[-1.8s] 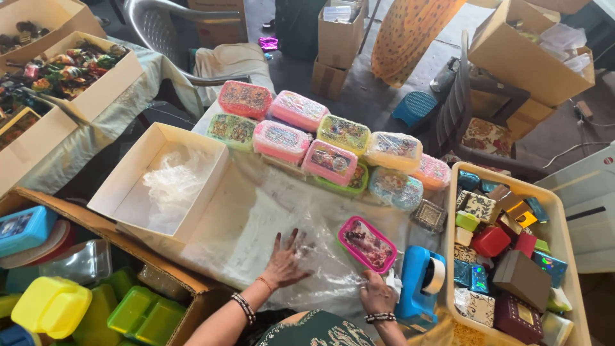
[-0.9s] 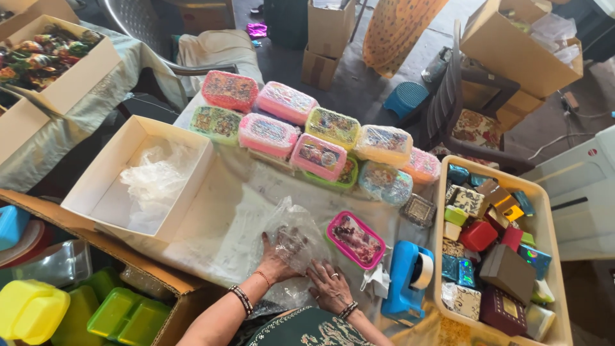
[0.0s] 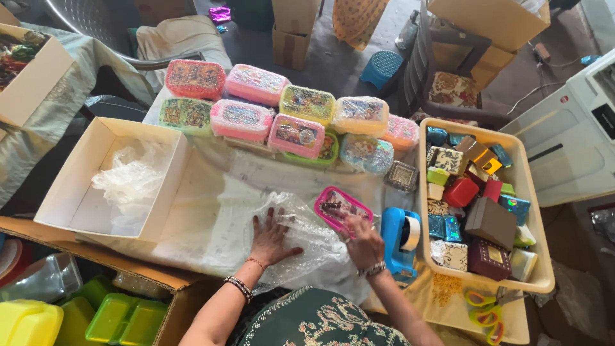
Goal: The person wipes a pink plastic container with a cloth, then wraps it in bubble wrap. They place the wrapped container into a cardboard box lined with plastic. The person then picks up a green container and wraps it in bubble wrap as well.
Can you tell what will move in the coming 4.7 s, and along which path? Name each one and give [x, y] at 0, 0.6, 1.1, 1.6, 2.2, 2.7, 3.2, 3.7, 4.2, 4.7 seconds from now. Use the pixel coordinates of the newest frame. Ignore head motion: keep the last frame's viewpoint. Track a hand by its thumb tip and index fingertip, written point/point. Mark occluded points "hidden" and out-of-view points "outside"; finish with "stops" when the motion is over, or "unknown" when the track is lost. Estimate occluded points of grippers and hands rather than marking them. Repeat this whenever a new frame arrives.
green lunch box with pink lid: [342, 210] [332, 220] [307, 240] [358, 207] stops
clear plastic wrap sheet: [300, 240] [295, 238] [278, 219] [284, 235] [298, 239] [296, 238] [298, 238] [292, 236] [287, 234] [286, 232]
left hand: [302, 252]/[291, 216] [301, 254]/[288, 218] [273, 233]/[295, 218] [302, 250]/[293, 217] [303, 252]/[289, 216] [302, 255]/[289, 217] [303, 254]/[289, 217] [283, 203]/[280, 187] [267, 188]/[256, 177] [269, 173]/[266, 172]
right hand: [342, 229]/[348, 221] [340, 236]/[353, 217] [327, 253]/[325, 225] [327, 233]/[338, 210] [353, 242]/[354, 236] [304, 256]/[302, 233] [309, 257]/[306, 236] stops

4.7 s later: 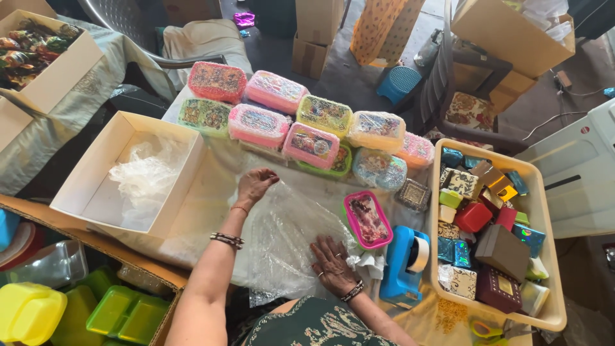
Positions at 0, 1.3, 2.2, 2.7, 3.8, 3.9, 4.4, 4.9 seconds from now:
clear plastic wrap sheet: [290, 238] [287, 228] [286, 228] [288, 228] [295, 233] [296, 232] [295, 222] [295, 218]
left hand: [278, 178]/[275, 177] [300, 255]/[296, 227] [302, 256]/[297, 229] [302, 257]/[297, 229] [299, 255]/[290, 223] [300, 254]/[287, 221] [299, 257]/[291, 219] [299, 253]/[290, 216]
right hand: [314, 265]/[312, 243] [301, 205]/[306, 194] [307, 197]/[313, 184] [301, 210]/[303, 208] [307, 240]/[310, 217] [306, 240]/[311, 219] [306, 245]/[306, 225] [304, 242]/[306, 227]

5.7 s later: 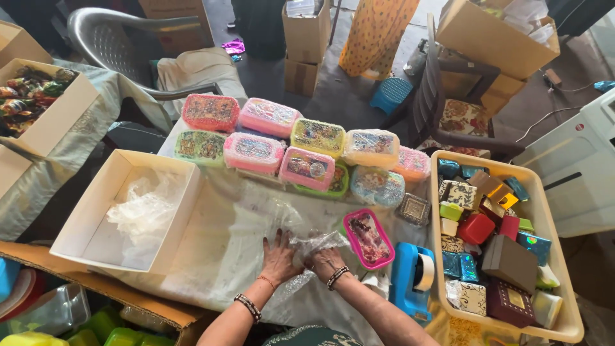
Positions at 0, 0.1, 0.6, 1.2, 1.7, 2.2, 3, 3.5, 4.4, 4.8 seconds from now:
clear plastic wrap sheet: [302, 242] [302, 241] [300, 246] [299, 247] [298, 253] [300, 254] [298, 258] [297, 256] [294, 254] [294, 260]
left hand: [304, 269]/[298, 244] [304, 269]/[297, 243] [308, 274]/[295, 238] [304, 274]/[294, 244] [298, 286]/[289, 253] [300, 285]/[291, 252] [293, 289]/[289, 251] [292, 289]/[288, 250] [286, 296]/[288, 259] [286, 298]/[287, 263]
right hand: [307, 265]/[309, 261] [306, 262]/[307, 247] [308, 270]/[309, 240] [311, 278]/[315, 255] [311, 273]/[316, 258] [307, 283]/[316, 261] [304, 288]/[316, 261] [303, 290]/[315, 259] [305, 293]/[312, 260] [310, 285]/[318, 264]

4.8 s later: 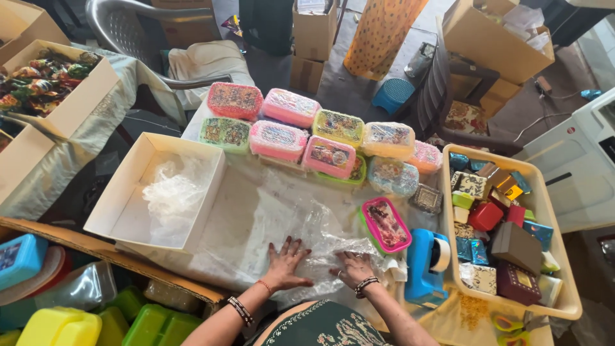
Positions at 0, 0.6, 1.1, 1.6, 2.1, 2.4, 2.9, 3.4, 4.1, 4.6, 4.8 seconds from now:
green lunch box with pink lid: [385, 225] [385, 225] [385, 225] [385, 225] [385, 225] [385, 225] [385, 225] [380, 226] [365, 227] [370, 242] [376, 239]
left hand: [309, 282]/[308, 249] [309, 289]/[310, 247] [319, 284]/[303, 253] [330, 264]/[329, 243] [306, 244]/[291, 224] [325, 269]/[317, 238] [327, 274]/[321, 242] [334, 289]/[335, 254] [354, 275]/[345, 243] [348, 271]/[345, 252] [355, 269]/[355, 257]
right hand: [331, 270]/[337, 250] [333, 286]/[337, 255] [339, 256]/[340, 236] [347, 286]/[333, 257] [359, 260]/[348, 257] [334, 262]/[330, 246] [365, 275]/[359, 260] [390, 238]/[405, 216] [382, 235]/[389, 217] [387, 247]/[383, 242] [397, 244]/[392, 242]

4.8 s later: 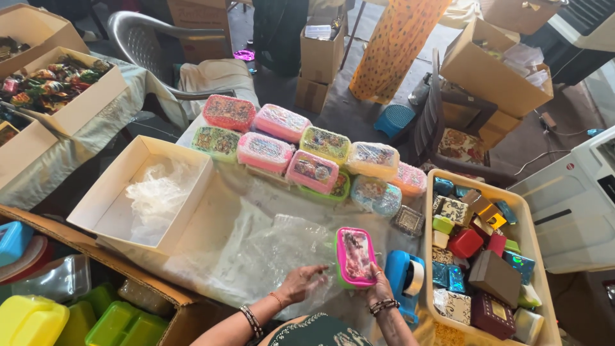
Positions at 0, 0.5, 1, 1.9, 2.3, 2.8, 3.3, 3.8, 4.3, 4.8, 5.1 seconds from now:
green lunch box with pink lid: [356, 258] [316, 248] [337, 251] [322, 254] stops
clear plastic wrap sheet: [290, 261] [295, 265] [306, 264] [318, 257] [318, 257] [314, 258] [317, 260] [316, 259] [319, 249] [317, 246] [313, 253]
left hand: [325, 283]/[328, 271] [331, 321]/[339, 286] [309, 316]/[324, 293] [310, 256]/[310, 245] [298, 233]/[292, 204] [263, 202]/[263, 201] [294, 228]/[294, 227] [310, 210]/[308, 202] [329, 285]/[337, 256] [329, 281]/[334, 257] [326, 272]/[333, 254]
right hand: [374, 264]/[370, 262] [333, 251]/[339, 237] [351, 254]/[356, 245] [326, 280]/[332, 258] [337, 281]/[335, 262] [342, 282]/[335, 264] [344, 281]/[336, 265] [346, 281]/[337, 264] [354, 232]/[358, 223] [352, 220]/[352, 217] [354, 244]/[355, 239]

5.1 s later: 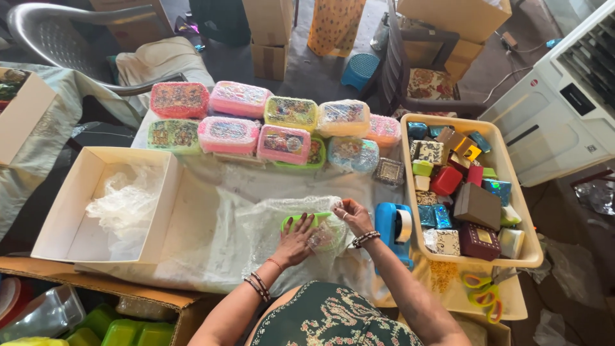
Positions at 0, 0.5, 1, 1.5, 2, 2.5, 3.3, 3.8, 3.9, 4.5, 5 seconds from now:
clear plastic wrap sheet: [298, 228] [299, 231] [297, 235] [298, 237] [297, 235] [299, 230] [300, 231] [302, 231] [297, 230] [294, 232] [286, 234]
left hand: [314, 243]/[318, 224] [319, 217]/[315, 232] [315, 223]/[313, 235] [311, 228]/[312, 234] [313, 256]/[322, 231] [318, 254]/[318, 228] [321, 252]/[316, 219] [316, 248]/[314, 223] [316, 248]/[313, 229] [308, 280]/[309, 259] [303, 274]/[307, 275]
right hand: [336, 209]/[336, 205] [326, 233]/[328, 231] [328, 246]/[332, 245] [339, 248]/[339, 247] [349, 242]/[350, 238] [364, 225]/[356, 208] [356, 246]/[349, 242] [351, 247]/[350, 241] [328, 248]/[328, 244] [308, 249]/[309, 222] [303, 250]/[298, 219]

